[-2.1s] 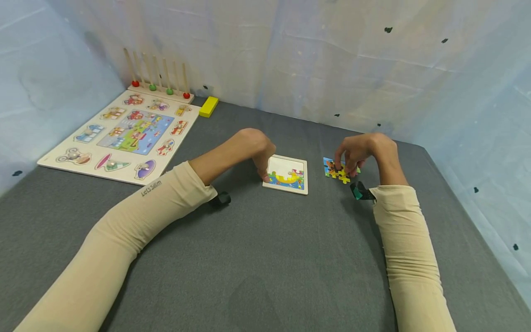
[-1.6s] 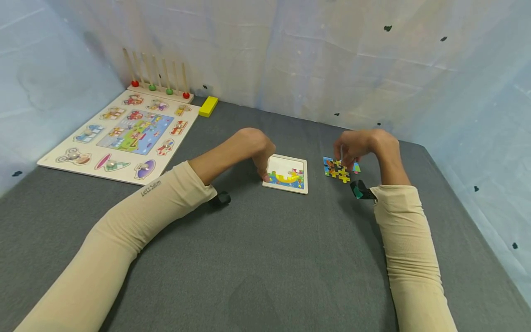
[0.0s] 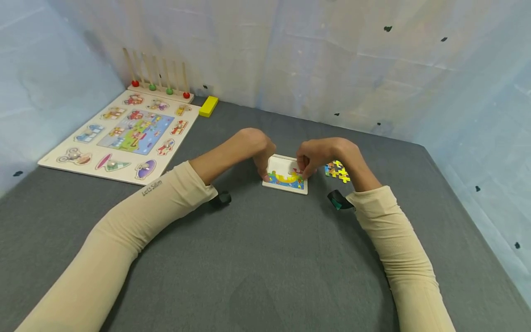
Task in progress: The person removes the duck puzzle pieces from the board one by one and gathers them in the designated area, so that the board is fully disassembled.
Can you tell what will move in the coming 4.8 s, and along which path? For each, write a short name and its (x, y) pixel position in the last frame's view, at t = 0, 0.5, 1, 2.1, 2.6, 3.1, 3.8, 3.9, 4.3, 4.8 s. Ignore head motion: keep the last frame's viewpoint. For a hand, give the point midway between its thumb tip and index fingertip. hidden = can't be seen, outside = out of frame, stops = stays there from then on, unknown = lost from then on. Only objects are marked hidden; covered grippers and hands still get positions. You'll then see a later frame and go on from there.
pink and yellow jigsaw piece: (295, 172) (295, 173) (296, 170) (328, 163) (355, 166) (361, 175) stops
right hand: (301, 176) (301, 174) (297, 172) (330, 161) (360, 161) (362, 173) (357, 174) stops

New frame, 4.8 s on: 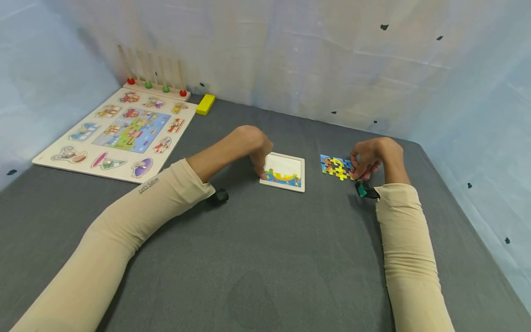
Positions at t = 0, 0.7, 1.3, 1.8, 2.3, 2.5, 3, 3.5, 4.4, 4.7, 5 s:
blue and green corner jigsaw piece: (270, 175) (270, 175) (270, 175) (271, 175) (271, 175) (273, 174) (285, 176) (333, 180) (329, 183) stops
right hand: (352, 174) (339, 163) (280, 171) (271, 179) (273, 178) (276, 176) (289, 172) (337, 173) (330, 184) stops

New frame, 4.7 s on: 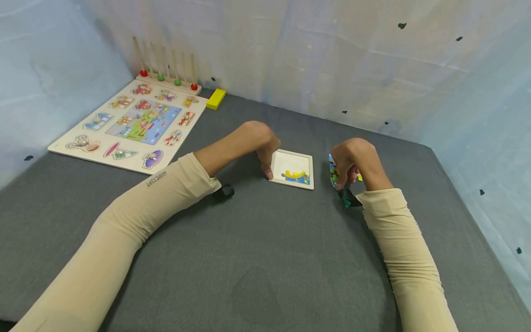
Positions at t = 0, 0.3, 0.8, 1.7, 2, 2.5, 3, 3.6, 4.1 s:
yellow and blue edge jigsaw piece: (292, 176) (292, 176) (292, 176) (292, 176) (291, 175) (291, 174) (291, 174) (296, 172) (335, 166)
right hand: (338, 185) (337, 186) (340, 183) (294, 176) (294, 179) (295, 177) (294, 175) (298, 171) (337, 169)

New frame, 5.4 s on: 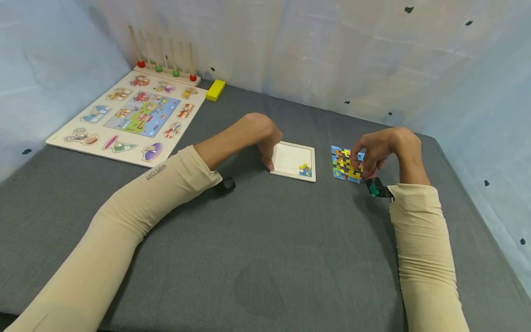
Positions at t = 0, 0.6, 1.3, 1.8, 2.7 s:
blue, yellow and green corner jigsaw piece: (305, 170) (305, 170) (305, 170) (305, 171) (331, 160)
right hand: (357, 174) (350, 170) (308, 156) (303, 170) (332, 156)

